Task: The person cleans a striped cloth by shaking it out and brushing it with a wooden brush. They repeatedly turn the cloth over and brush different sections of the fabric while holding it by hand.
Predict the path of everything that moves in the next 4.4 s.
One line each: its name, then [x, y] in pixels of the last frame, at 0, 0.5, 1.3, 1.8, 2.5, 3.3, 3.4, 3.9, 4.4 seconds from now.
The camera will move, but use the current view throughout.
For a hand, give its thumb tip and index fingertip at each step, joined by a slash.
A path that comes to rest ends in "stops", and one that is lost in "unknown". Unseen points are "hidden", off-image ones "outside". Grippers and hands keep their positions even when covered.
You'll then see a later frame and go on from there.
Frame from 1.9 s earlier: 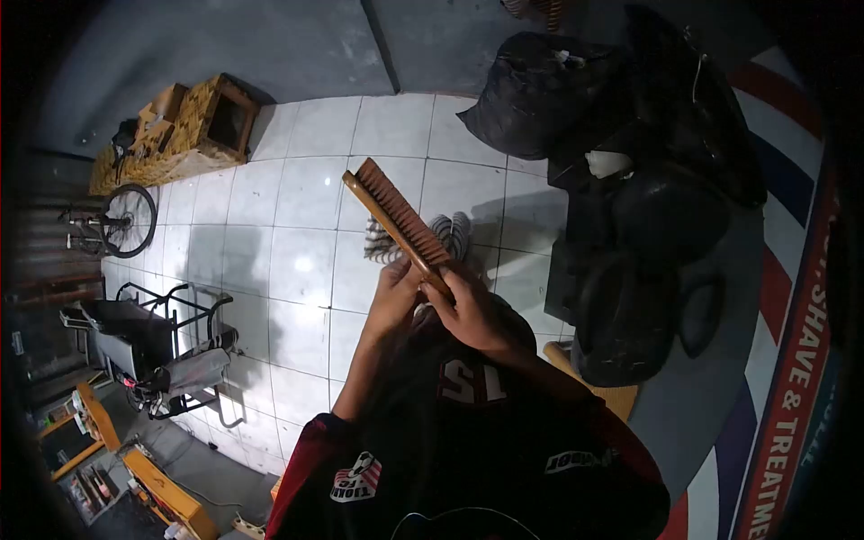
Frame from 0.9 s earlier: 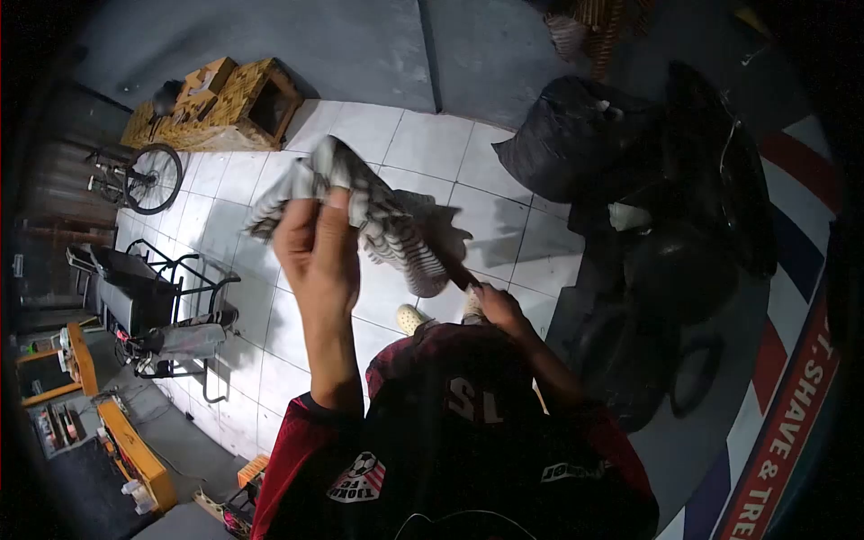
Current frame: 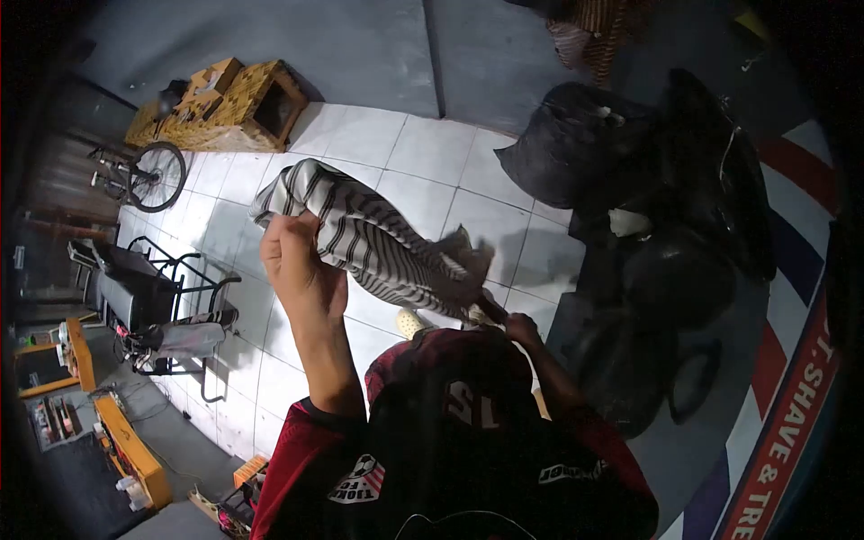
striped cloth: [374, 244] [427, 229] [372, 232] [387, 252] [373, 223] [400, 248] [412, 245] [414, 239] [426, 221]
wooden brush: [482, 302] [409, 217] [400, 197] [493, 286] [496, 311] [493, 290] [503, 279] [437, 234] [468, 198]
left hand: [301, 225]/[312, 223] [362, 186]/[379, 172] [366, 219]/[372, 221] [306, 227]/[309, 219] [298, 247]/[304, 207] [320, 231]/[327, 202] [336, 227]/[343, 201] [359, 238]/[381, 208] [397, 207]/[404, 205]
right hand: [499, 326]/[508, 325] [449, 282]/[444, 273] [440, 274]/[431, 285] [496, 304]/[504, 313] [505, 324]/[510, 325] [506, 307]/[506, 300] [515, 304]/[515, 304] [470, 274]/[470, 277] [491, 257]/[478, 259]

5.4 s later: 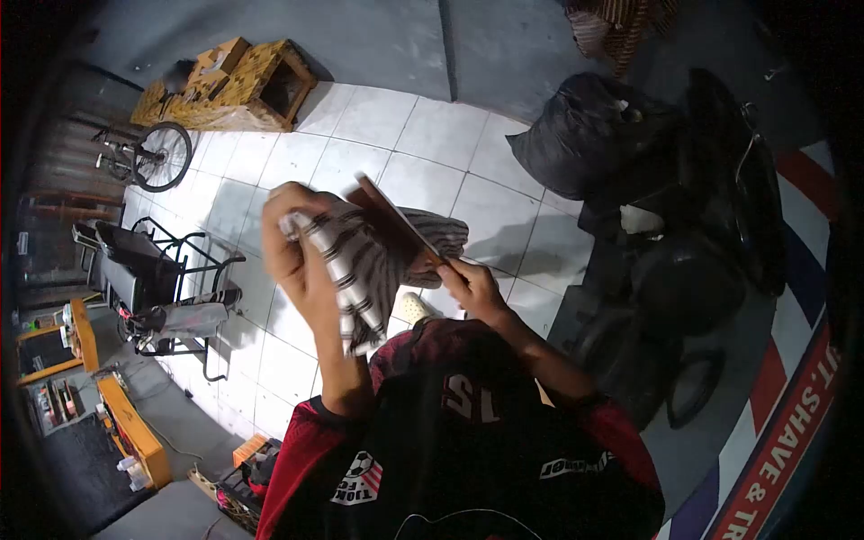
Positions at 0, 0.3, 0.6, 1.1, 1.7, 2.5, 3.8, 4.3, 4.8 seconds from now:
striped cloth: [367, 261] [341, 277] [376, 269] [336, 283] [373, 275] [373, 272] [411, 253] [354, 255] [384, 252]
wooden brush: [397, 225] [493, 294] [457, 190] [501, 298] [415, 242] [404, 231] [473, 233] [472, 274] [402, 192]
left hand: [310, 216]/[307, 201] [247, 237]/[245, 232] [318, 216]/[322, 216] [189, 272]/[214, 212] [321, 247]/[293, 193] [322, 270]/[277, 214] [341, 237]/[320, 217] [240, 263]/[202, 269] [330, 238]/[316, 219]
right hand: [450, 274]/[447, 277] [500, 303]/[508, 305] [481, 260]/[471, 266] [512, 320]/[516, 320] [452, 286]/[453, 272] [450, 266]/[441, 260] [496, 267]/[496, 272] [493, 295]/[503, 298] [460, 260]/[447, 272]

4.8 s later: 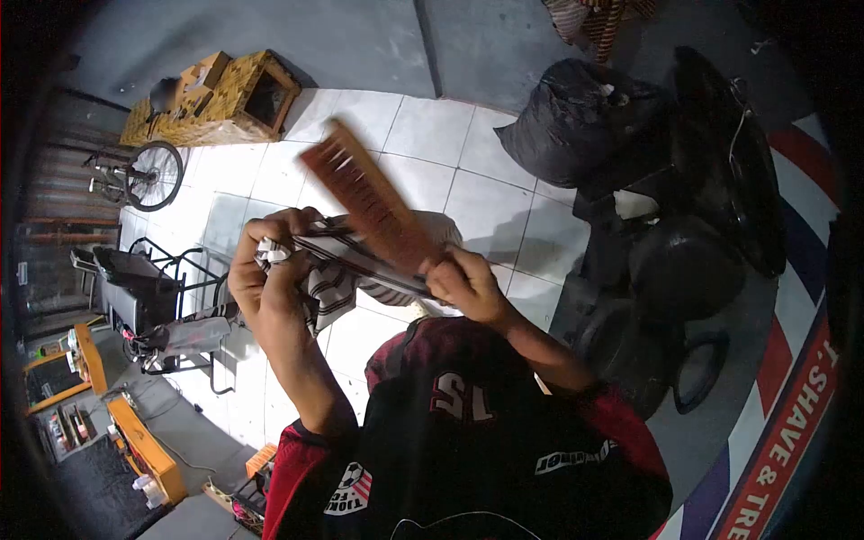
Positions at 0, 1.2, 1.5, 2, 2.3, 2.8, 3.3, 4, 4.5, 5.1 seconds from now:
striped cloth: [354, 270] [353, 277] [362, 258] [309, 286] [376, 291] [346, 284] [388, 277] [390, 292] [333, 293] [322, 309]
wooden brush: [377, 202] [486, 290] [442, 200] [482, 285] [440, 203] [484, 293] [374, 217] [409, 191] [487, 287] [456, 273]
left hand: [300, 261]/[284, 244] [182, 255]/[204, 287] [231, 223]/[238, 285] [129, 292]/[165, 286] [269, 215]/[263, 266] [175, 240]/[198, 286] [277, 205]/[270, 263] [359, 296]/[302, 316] [171, 350]/[211, 351] [123, 375]/[162, 377]
right hand: [440, 267]/[429, 279] [495, 299]/[500, 292] [470, 247]/[462, 264] [494, 299]/[497, 292] [476, 252]/[473, 257] [499, 301]/[501, 293] [425, 281]/[422, 268] [464, 257]/[450, 271] [507, 299]/[514, 301] [473, 295]/[473, 286]

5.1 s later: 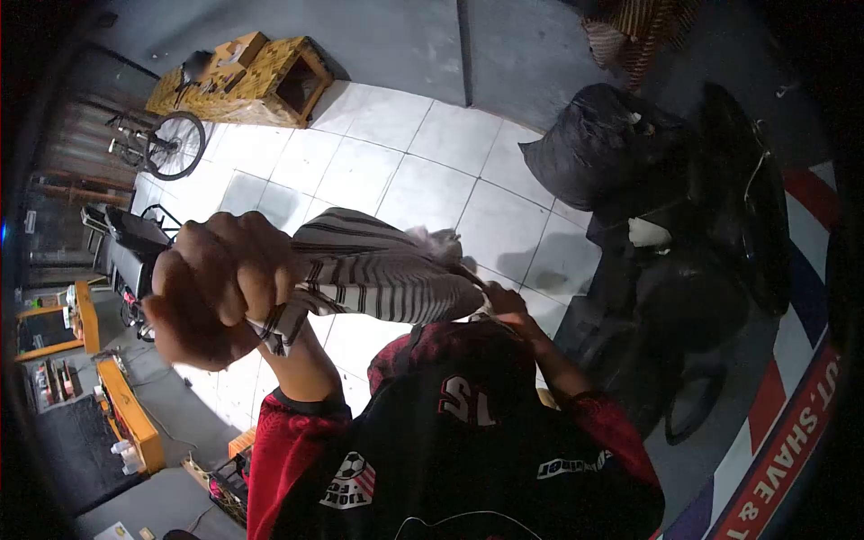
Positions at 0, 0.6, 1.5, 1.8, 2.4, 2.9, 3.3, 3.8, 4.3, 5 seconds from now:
striped cloth: [379, 271] [431, 302] [392, 312] [391, 326] [329, 351] [348, 301] [324, 297] [346, 235] [328, 267] [331, 268]
wooden brush: [471, 278] [427, 251] [439, 283] [508, 272] [488, 295] [403, 229] [481, 306] [402, 183] [487, 271] [494, 300]
left hand: [141, 311]/[188, 319] [350, 351]/[329, 314] [176, 247]/[246, 334] [157, 305]/[239, 380] [61, 308]/[134, 369] [144, 277]/[237, 333] [116, 270]/[176, 302] [344, 233]/[293, 187] [287, 235]/[228, 229] [269, 236]/[235, 205]
right hand: [486, 301]/[486, 292] [487, 273]/[486, 291] [471, 282]/[485, 288] [519, 272]/[529, 274] [492, 301]/[512, 305] [462, 275]/[453, 295] [492, 305]/[503, 312] [437, 279]/[431, 285] [503, 292]/[507, 295] [501, 308]/[513, 314]

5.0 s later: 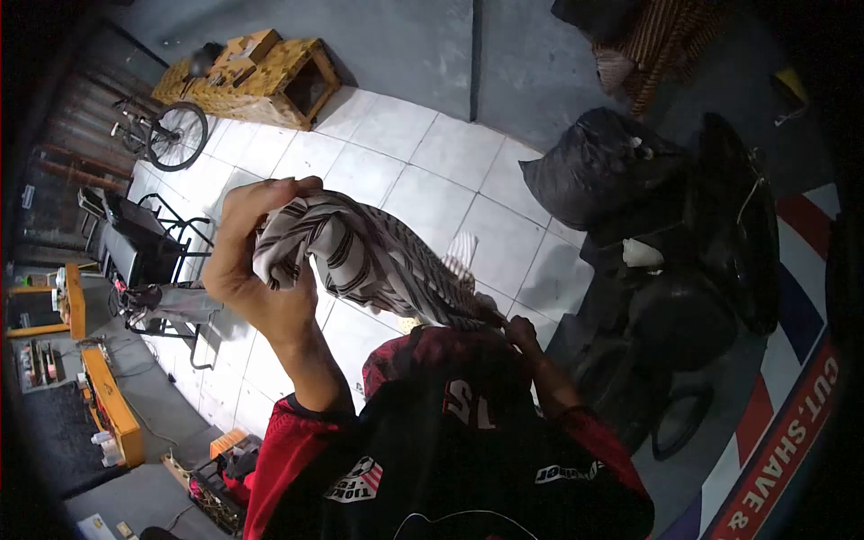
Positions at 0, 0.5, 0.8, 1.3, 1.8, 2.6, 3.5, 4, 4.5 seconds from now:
striped cloth: [375, 258] [418, 242] [371, 257] [460, 262] [383, 281] [400, 229] [404, 252] [467, 249] [437, 232]
wooden brush: [491, 312] [435, 225] [486, 305] [474, 191] [507, 317] [499, 309] [498, 302] [474, 260] [501, 275]
left hand: [312, 221]/[282, 183] [366, 217]/[378, 175] [290, 201]/[256, 196] [424, 222]/[418, 215] [299, 251]/[263, 239] [337, 198]/[303, 152] [291, 209]/[269, 163] [400, 188]/[384, 130] [409, 194]/[360, 169]
right hand: [498, 320]/[510, 327] [469, 281]/[455, 286] [497, 317]/[508, 319] [502, 270]/[493, 279] [518, 335]/[518, 333] [503, 325]/[507, 319] [507, 329]/[509, 328] [493, 282]/[488, 293] [517, 307]/[518, 310]

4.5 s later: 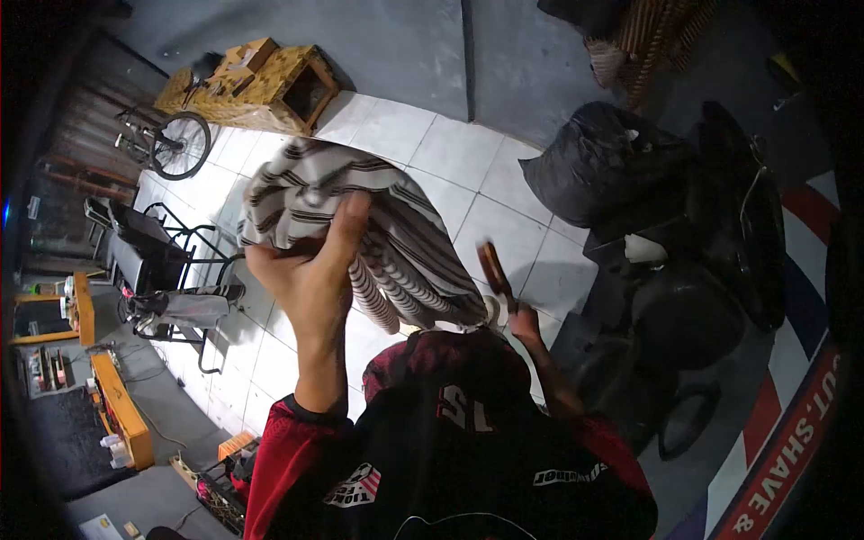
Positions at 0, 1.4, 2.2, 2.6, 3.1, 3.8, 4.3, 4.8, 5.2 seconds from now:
striped cloth: [386, 232] [383, 216] [358, 234] [358, 255] [336, 251] [374, 247] [376, 254] [362, 251] [405, 255]
wooden brush: [495, 274] [461, 272] [422, 252] [480, 249] [462, 283] [439, 242] [508, 267] [474, 303] [500, 219]
left hand: [356, 198]/[313, 178] [391, 199]/[327, 168] [299, 162]/[290, 153] [273, 185]/[282, 175] [232, 211]/[249, 182] [346, 206]/[338, 179] [327, 209]/[330, 180] [293, 184]/[283, 161] [339, 205]/[335, 180]
right hand: [512, 305]/[514, 309] [477, 299]/[481, 296] [448, 294]/[450, 283] [493, 283]/[498, 289] [469, 305]/[471, 295] [459, 303]/[459, 307] [522, 296]/[525, 305] [479, 323]/[476, 309] [519, 273]/[512, 288]

